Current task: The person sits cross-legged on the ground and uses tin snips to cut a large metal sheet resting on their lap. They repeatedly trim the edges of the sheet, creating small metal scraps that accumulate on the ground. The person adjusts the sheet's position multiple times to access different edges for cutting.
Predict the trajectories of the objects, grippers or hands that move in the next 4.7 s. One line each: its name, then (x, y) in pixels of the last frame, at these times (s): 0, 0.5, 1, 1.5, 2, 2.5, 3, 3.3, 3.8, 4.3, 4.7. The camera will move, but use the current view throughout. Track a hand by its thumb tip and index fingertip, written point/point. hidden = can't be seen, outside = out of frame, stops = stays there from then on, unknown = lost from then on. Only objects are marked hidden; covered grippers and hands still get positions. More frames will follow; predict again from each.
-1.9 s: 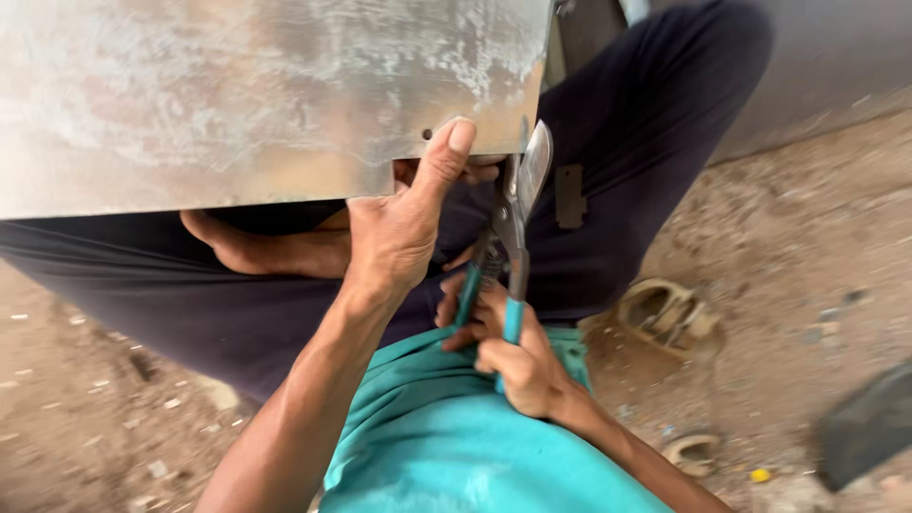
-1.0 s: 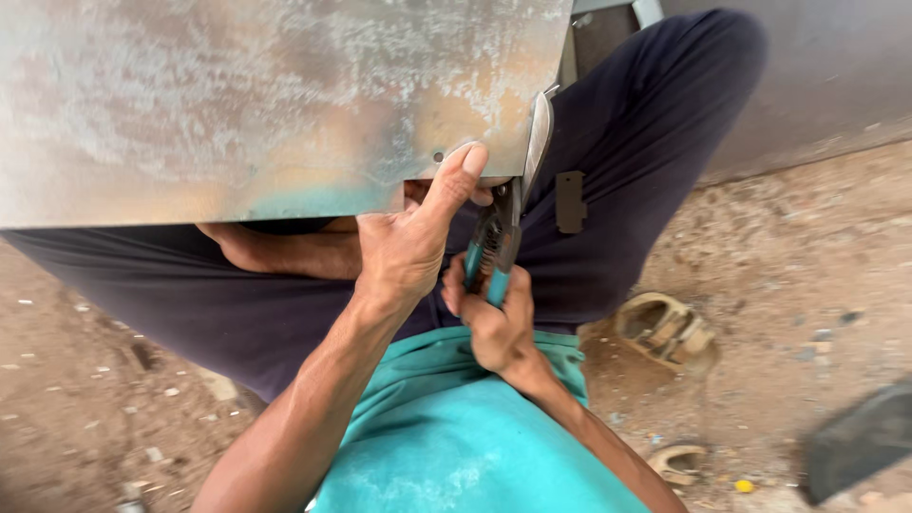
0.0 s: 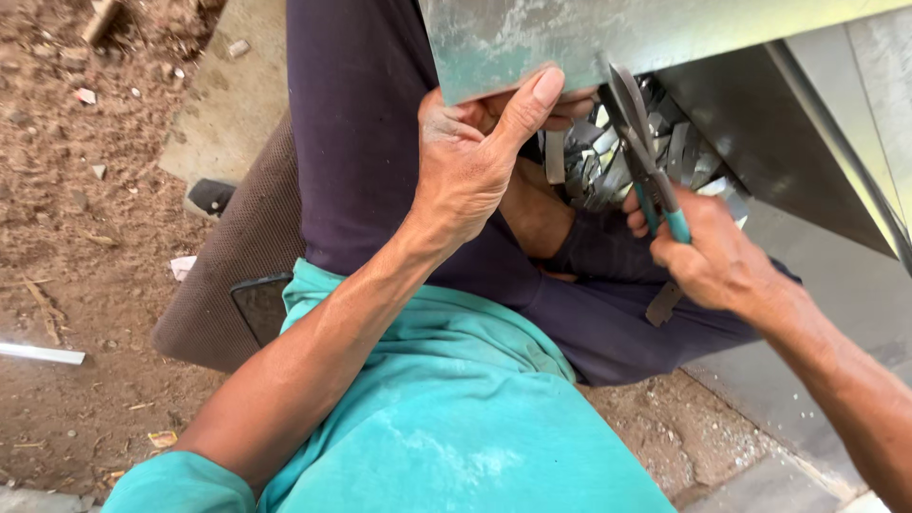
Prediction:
large metal sheet: (598, 31) (579, 38) (567, 56) (570, 63) (580, 62) (589, 76) (589, 87) (560, 63) outside outside outside
teal-handled tin snips: (644, 160) (607, 176) (618, 161) (632, 176) (571, 208) (632, 194) (559, 202) (583, 301) (577, 388) hidden hidden
left hand: (548, 92)/(563, 74) (542, 90)/(551, 73) (532, 96)/(538, 84) (545, 97)/(548, 84) (563, 100)/(563, 91) (535, 113)/(541, 93) (517, 123)/(522, 100) (612, 133)/(582, 120) (563, 163)/(550, 144) (556, 341)/(587, 172) (681, 81)/(675, 58)
right hand: (662, 244)/(636, 210) (599, 289)/(576, 253) (620, 239)/(606, 226) (663, 246)/(639, 233) (545, 312)/(528, 271) (624, 276)/(613, 260) (555, 292)/(542, 278) (590, 366)/(588, 359) (585, 438)/(602, 421) (593, 236)/(570, 217) (606, 315)/(585, 294)

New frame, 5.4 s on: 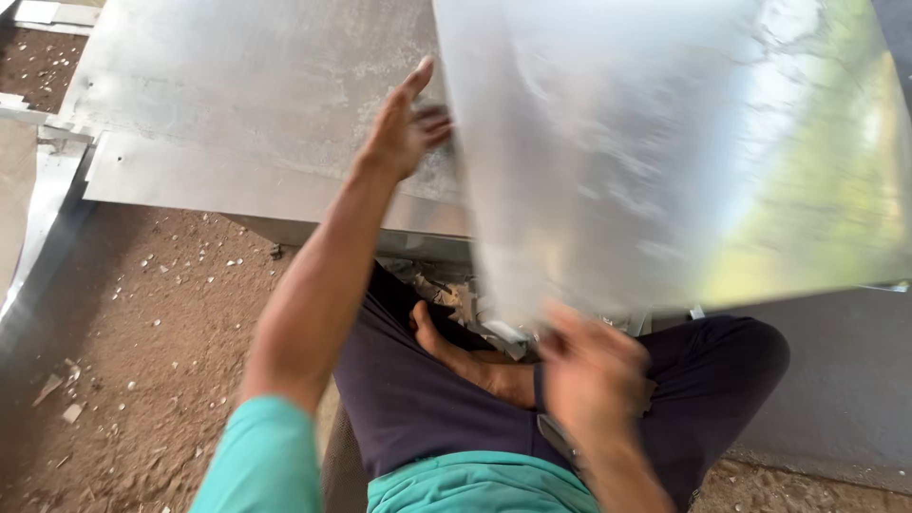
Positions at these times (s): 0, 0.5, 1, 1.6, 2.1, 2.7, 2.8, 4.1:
large metal sheet: (670, 150) (585, 100) (505, 169) (564, 227) (570, 240) (555, 241) (561, 239) (647, 266)
teal-handled tin snips: (563, 445) (563, 445) (563, 445) (563, 445) (563, 445) (563, 445) (563, 445) (579, 456)
small dark notched metal template: (616, 350) (616, 350) (616, 350) (742, 405) (739, 362) (754, 387) (766, 401) (683, 375)
left hand: (427, 67)/(426, 93) (556, 319)/(557, 324) (481, 294)/(477, 309) (619, 299)/(709, 299) (642, 301)/(718, 293) (642, 303)/(712, 289) (642, 301)/(718, 290) (642, 299)/(650, 295)
right hand: (577, 325)/(566, 330) (722, 196)/(719, 207) (845, 314)/(852, 319) (730, 396)/(740, 376) (741, 351)/(750, 347) (771, 365)/(767, 363) (797, 397)/(789, 381) (606, 512)/(611, 491)

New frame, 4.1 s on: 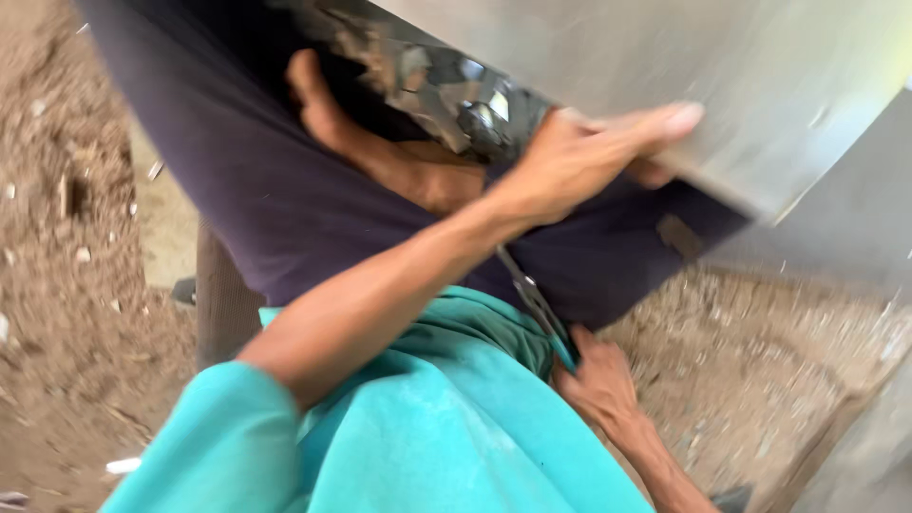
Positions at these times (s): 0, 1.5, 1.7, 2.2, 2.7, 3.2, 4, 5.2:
large metal sheet: (698, 64) (433, 30) (485, 50) (516, 92) (493, 79) (472, 60) (578, 9) outside
teal-handled tin snips: (537, 304) (609, 227) (595, 258) (594, 252) (602, 239) (612, 225) (651, 206) (519, 169)
left hand: (684, 119)/(681, 115) (474, 124)/(489, 124) (601, 155)/(602, 153) (622, 175)/(620, 158) (594, 191)/(592, 178) (582, 200)/(584, 195) (702, 142)/(684, 133) (418, 109)/(383, 19)
right hand: (561, 357)/(568, 337) (589, 339)/(559, 292) (537, 352)/(521, 290) (533, 312)/(525, 283) (537, 298)/(527, 281) (543, 275)/(536, 272) (567, 270)/(560, 230) (578, 252)/(545, 205)

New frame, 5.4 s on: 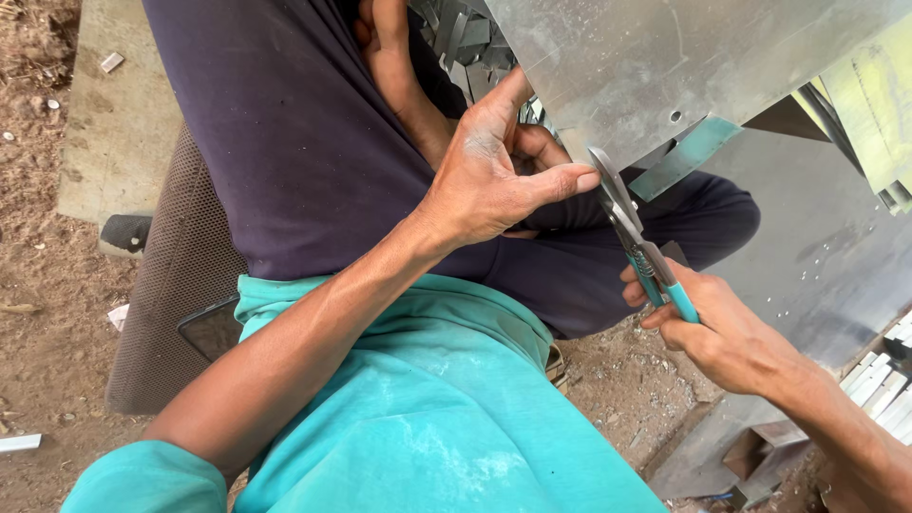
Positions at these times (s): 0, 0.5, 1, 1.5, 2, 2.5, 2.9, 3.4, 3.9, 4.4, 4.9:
large metal sheet: (670, 60) (661, 62) (630, 62) (512, 32) (578, 11) (755, 30) (721, 37) (718, 32) (703, 25) (738, 29) (739, 42)
teal-handled tin snips: (637, 239) (630, 233) (584, 304) (566, 309) (608, 330) (658, 262) (653, 256) (654, 260) (658, 259) (668, 250) (675, 256)
left hand: (588, 176)/(574, 61) (593, 190)/(589, 107) (543, 198)/(547, 184) (589, 163)/(594, 146) (583, 211)/(575, 155) (786, 213)/(767, 194) (769, 205)/(749, 187) (762, 169)/(745, 162) (756, 172)/(746, 153) (790, 172)/(770, 162) (785, 166)/(768, 155)
right hand: (670, 322)/(633, 275) (659, 303)/(650, 297) (589, 378)/(581, 377) (563, 369)/(558, 368) (586, 383)/(572, 377) (603, 323)/(600, 286) (604, 313)/(595, 292) (632, 339)/(616, 307) (601, 346)/(588, 297) (633, 318)/(620, 311) (662, 337)/(645, 319)

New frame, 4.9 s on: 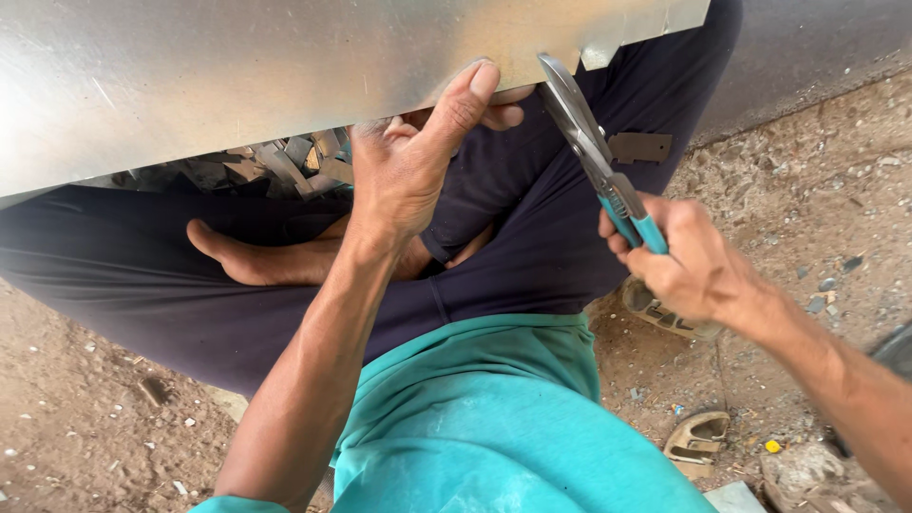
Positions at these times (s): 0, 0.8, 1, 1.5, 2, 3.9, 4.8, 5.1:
large metal sheet: (299, 71) (297, 45) (292, 42) (299, 18) (254, 31) (234, 80) (100, 28) (53, 144)
teal-handled tin snips: (601, 161) (559, 154) (590, 172) (613, 225) (636, 245) (570, 138) (528, 169) (576, 181)
left hand: (483, 86)/(493, 65) (564, 76)/(553, 56) (535, 75)/(522, 59) (582, 60)/(580, 49) (142, 133)/(175, 145) (476, 50)/(486, 60) outside outside
right hand: (641, 257)/(621, 245) (501, 265)/(493, 246) (595, 282)/(598, 269) (602, 311)/(586, 300) (594, 325)/(577, 311) (585, 225)/(595, 217) (550, 265)/(534, 250) (552, 246)/(536, 243)

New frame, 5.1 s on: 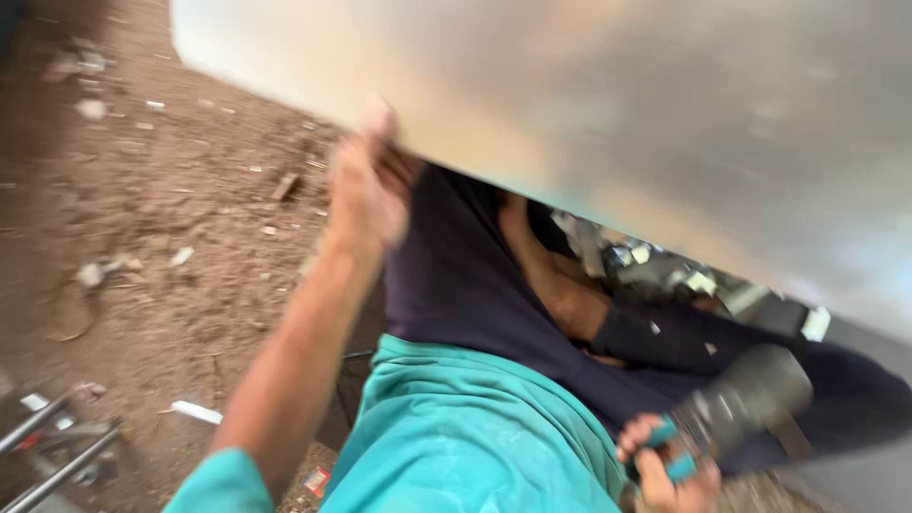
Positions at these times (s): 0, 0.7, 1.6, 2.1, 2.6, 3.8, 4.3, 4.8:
large metal sheet: (598, 107) (597, 175) (572, 169) (571, 149) (636, 152) (704, 174) (592, 104) (701, 163)
teal-handled tin snips: (712, 416) (687, 338) (669, 334) (700, 351) (612, 447) hidden outside outside
small dark notched metal template: (788, 435) (788, 435) (788, 435) (788, 435) (788, 435) (788, 435) (772, 323) (771, 343)
left hand: (371, 108)/(393, 114) (624, 225)/(636, 228) (690, 269)/(694, 258) (701, 246)/(688, 241) (714, 262)/(713, 250) (448, 144)/(440, 135) (465, 258)/(456, 258) (701, 331)/(683, 351)
right hand: (645, 431)/(638, 417) (705, 422)/(680, 384) (593, 392)/(587, 370) (705, 447)/(713, 448) outside/(629, 495) (690, 396)/(681, 407) (846, 382)/(845, 377) (855, 396)/(881, 398)

